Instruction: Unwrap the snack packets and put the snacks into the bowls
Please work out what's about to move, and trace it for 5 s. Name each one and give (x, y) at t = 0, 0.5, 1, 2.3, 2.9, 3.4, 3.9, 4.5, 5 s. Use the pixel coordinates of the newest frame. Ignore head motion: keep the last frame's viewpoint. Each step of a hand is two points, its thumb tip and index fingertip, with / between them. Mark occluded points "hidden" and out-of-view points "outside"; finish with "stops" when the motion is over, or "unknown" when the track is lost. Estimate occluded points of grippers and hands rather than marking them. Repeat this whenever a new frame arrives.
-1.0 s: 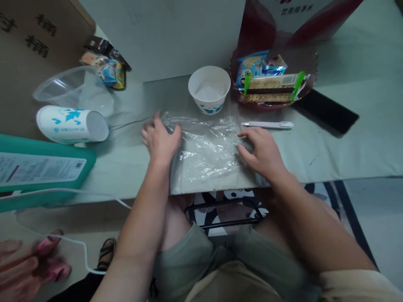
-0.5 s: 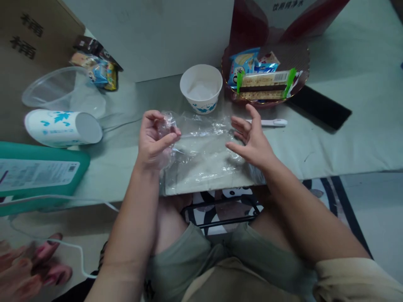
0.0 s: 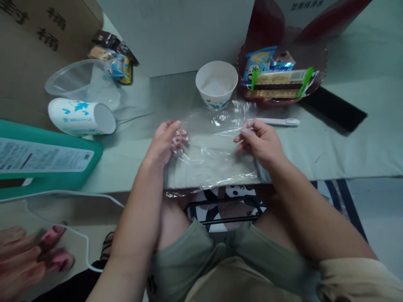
clear plastic film: (211, 149) (219, 143) (223, 149) (228, 134) (214, 135) (214, 165) (231, 139) (224, 129) (227, 148)
left hand: (184, 122)/(175, 121) (171, 109)/(165, 107) (179, 115)/(172, 114) (184, 135)/(185, 133) (188, 131)/(181, 120) (191, 145)/(194, 127) (194, 117)/(202, 112) (208, 143)/(210, 128) (215, 149)/(205, 152)
right hand: (235, 128)/(240, 133) (253, 123)/(248, 123) (253, 127)/(251, 128) (277, 126)/(275, 126) (245, 144)/(238, 140) (248, 146)/(247, 125) (231, 144)/(234, 146) (239, 149)/(244, 122) (247, 147)/(247, 149)

